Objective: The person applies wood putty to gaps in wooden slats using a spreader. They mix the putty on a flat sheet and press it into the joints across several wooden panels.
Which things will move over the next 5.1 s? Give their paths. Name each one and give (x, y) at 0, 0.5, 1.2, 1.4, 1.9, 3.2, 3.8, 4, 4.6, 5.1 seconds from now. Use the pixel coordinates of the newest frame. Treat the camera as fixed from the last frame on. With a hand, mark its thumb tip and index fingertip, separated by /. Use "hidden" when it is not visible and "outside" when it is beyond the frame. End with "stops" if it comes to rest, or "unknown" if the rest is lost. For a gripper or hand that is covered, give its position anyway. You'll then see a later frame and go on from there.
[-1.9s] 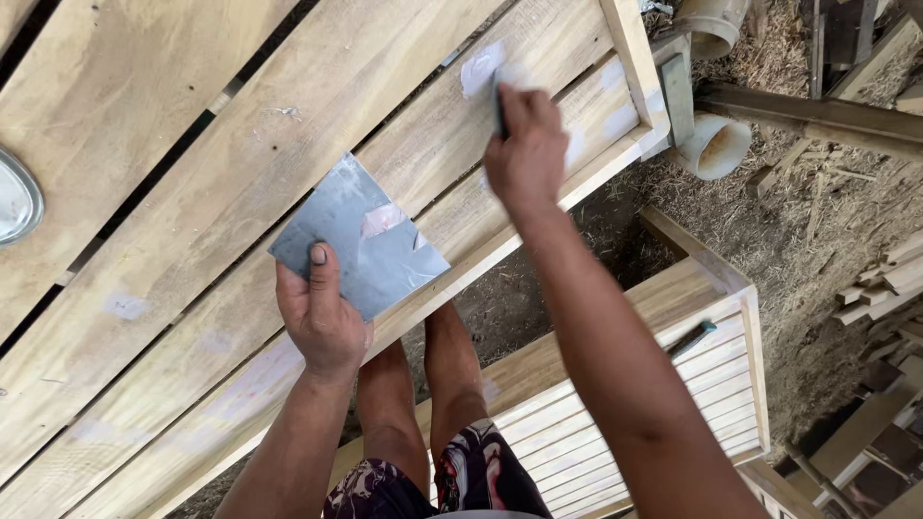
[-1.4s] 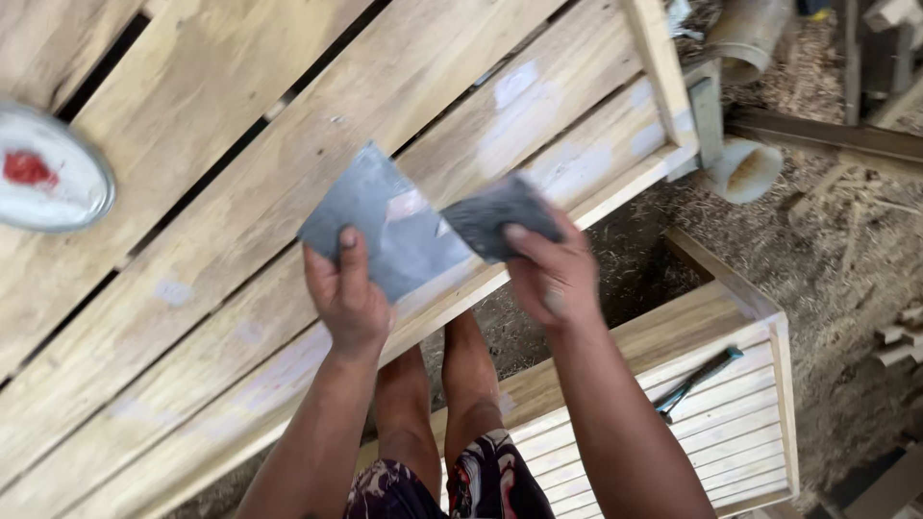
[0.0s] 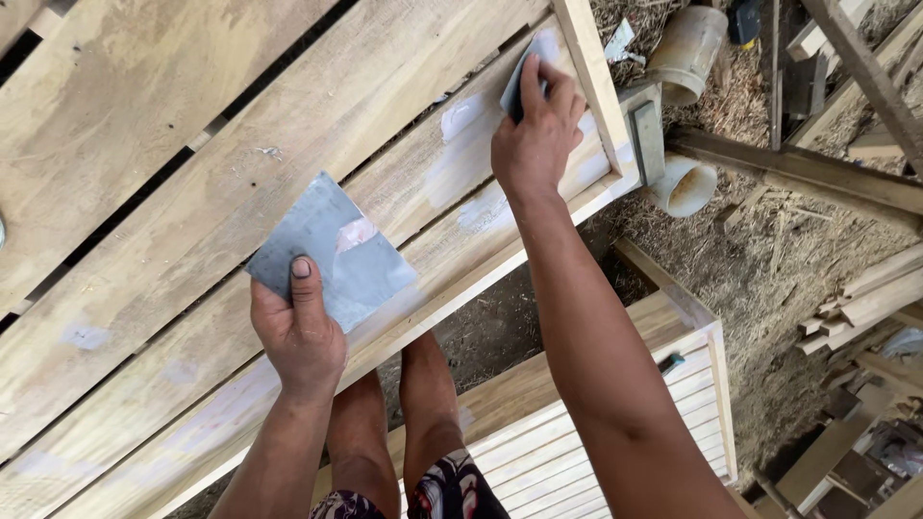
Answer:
large square metal putty sheet: (329, 257) (335, 262) (340, 263) (343, 271) (266, 309) (148, 278) (153, 285) (159, 289) (142, 292) (147, 303)
small metal putty spreader: (522, 82) (520, 121) (570, 115) (510, 137) (425, 328) (396, 50) (382, 56) (377, 107) (420, 30) (404, 68)
left hand: (299, 264)/(301, 245) (304, 267)/(311, 251) (306, 266)/(311, 239) (305, 279)/(312, 249) (211, 332)/(217, 281) (111, 299)/(126, 277) (119, 304)/(131, 284) (123, 309)/(134, 287) (110, 316)/(119, 293) (114, 317)/(120, 297)
right hand: (522, 127)/(533, 68) (535, 149)/(522, 107) (581, 143)/(579, 106) (525, 154)/(509, 127) (442, 343)/(390, 323) (390, 85)/(355, 70) (399, 94)/(371, 40) (405, 107)/(362, 89) (418, 70)/(381, 56) (400, 48)/(396, 30)

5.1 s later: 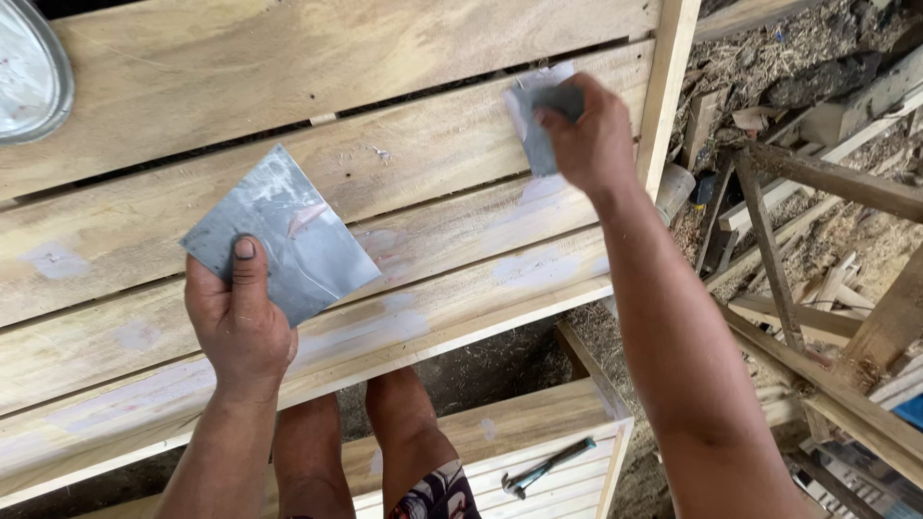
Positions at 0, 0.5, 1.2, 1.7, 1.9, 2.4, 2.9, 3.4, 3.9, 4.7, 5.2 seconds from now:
large square metal putty sheet: (280, 238) (275, 251) (392, 335) (131, 343) (118, 322) (187, 280) (223, 250) (59, 259) (111, 284) (125, 255) (238, 237)
small metal putty spreader: (545, 123) (587, 147) (442, 298) (461, 327) (394, 273) (466, 130) (332, 275) (356, 181) (315, 193) (489, 199) (584, 75)
left hand: (248, 241)/(253, 223) (234, 258)/(239, 235) (350, 309)/(372, 279) (54, 342)/(68, 289) (47, 329)/(63, 276) (134, 290)/(142, 265) (192, 256)/(215, 219) (4, 290)/(30, 253) (70, 305)/(84, 278) (77, 293)/(100, 230) (195, 251)/(205, 209)
right hand: (551, 108)/(552, 93) (600, 136)/(607, 116) (433, 230)/(415, 199) (464, 323)/(461, 307) (405, 288)/(398, 277) (469, 118)/(454, 95) (347, 289)/(295, 277) (344, 202)/(313, 179) (332, 217)/(309, 189) (482, 202)/(452, 204) (565, 87)/(556, 59)

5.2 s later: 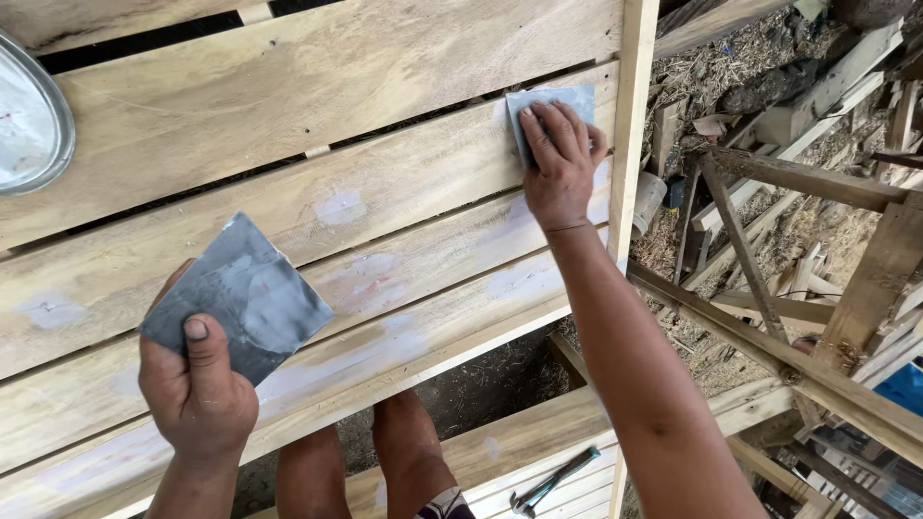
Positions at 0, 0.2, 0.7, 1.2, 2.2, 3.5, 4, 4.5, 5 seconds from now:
large square metal putty sheet: (238, 303) (254, 300) (252, 306) (270, 313) (487, 248) (332, 289) (336, 296) (333, 302) (364, 316)
small metal putty spreader: (551, 123) (544, 131) (637, 114) (568, 137) (567, 295) (606, 111) (616, 174) (572, 165) (564, 203)
left hand: (199, 322)/(205, 278) (216, 319)/(219, 277) (214, 320)/(220, 286) (230, 322)/(237, 288) (462, 257)/(460, 218) (310, 299)/(312, 269) (315, 311)/(319, 283) (313, 319)/(312, 291) (338, 337)/(332, 297)
right hand: (535, 134)/(525, 110) (525, 148)/(511, 127) (636, 125)/(628, 119) (571, 166)/(574, 126) (584, 310)/(561, 279) (610, 137)/(624, 96) (617, 190)/(620, 162) (578, 197)/(574, 160) (561, 214)/(548, 192)

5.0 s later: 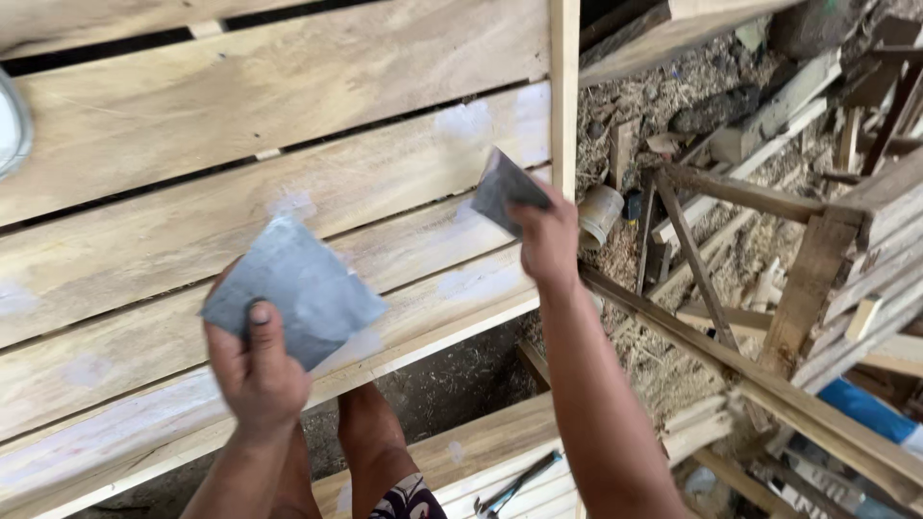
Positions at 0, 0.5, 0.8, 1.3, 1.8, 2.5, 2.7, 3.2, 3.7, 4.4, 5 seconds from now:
large square metal putty sheet: (293, 294) (375, 313) (458, 359) (471, 304) (402, 272) (199, 383) (150, 406) (149, 407) (148, 401) (128, 392) outside
small metal putty spreader: (511, 195) (498, 312) (524, 289) (555, 283) (521, 258) (450, 151) (562, 114) (427, 141) (505, 98) (421, 136) outside
left hand: (263, 312)/(263, 275) (342, 326)/(337, 286) (424, 331)/(429, 299) (460, 299)/(459, 262) (380, 298)/(368, 253) (162, 391)/(175, 365) (110, 418)/(127, 395) (109, 416)/(129, 400) (98, 413)/(116, 384) (64, 424)/(83, 381) outside
right hand: (508, 205)/(494, 184) (511, 337)/(474, 315) (566, 224)/(488, 203) (561, 294)/(553, 277) (529, 264)/(509, 251) (451, 165)/(448, 138) (564, 112)/(560, 97) (421, 150)/(428, 133) (497, 106)/(493, 90) (410, 158)/(390, 139) outside

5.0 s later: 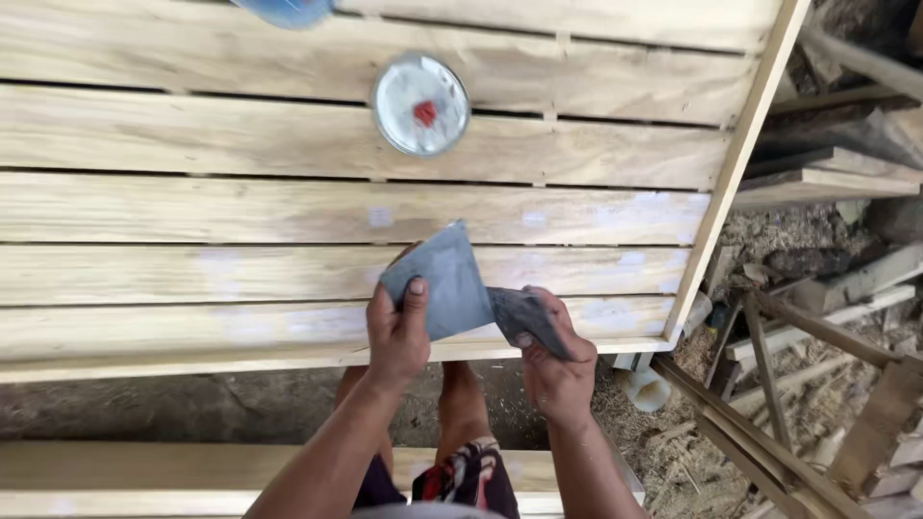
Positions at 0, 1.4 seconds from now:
right hand: (526, 334)/(527, 301) outside

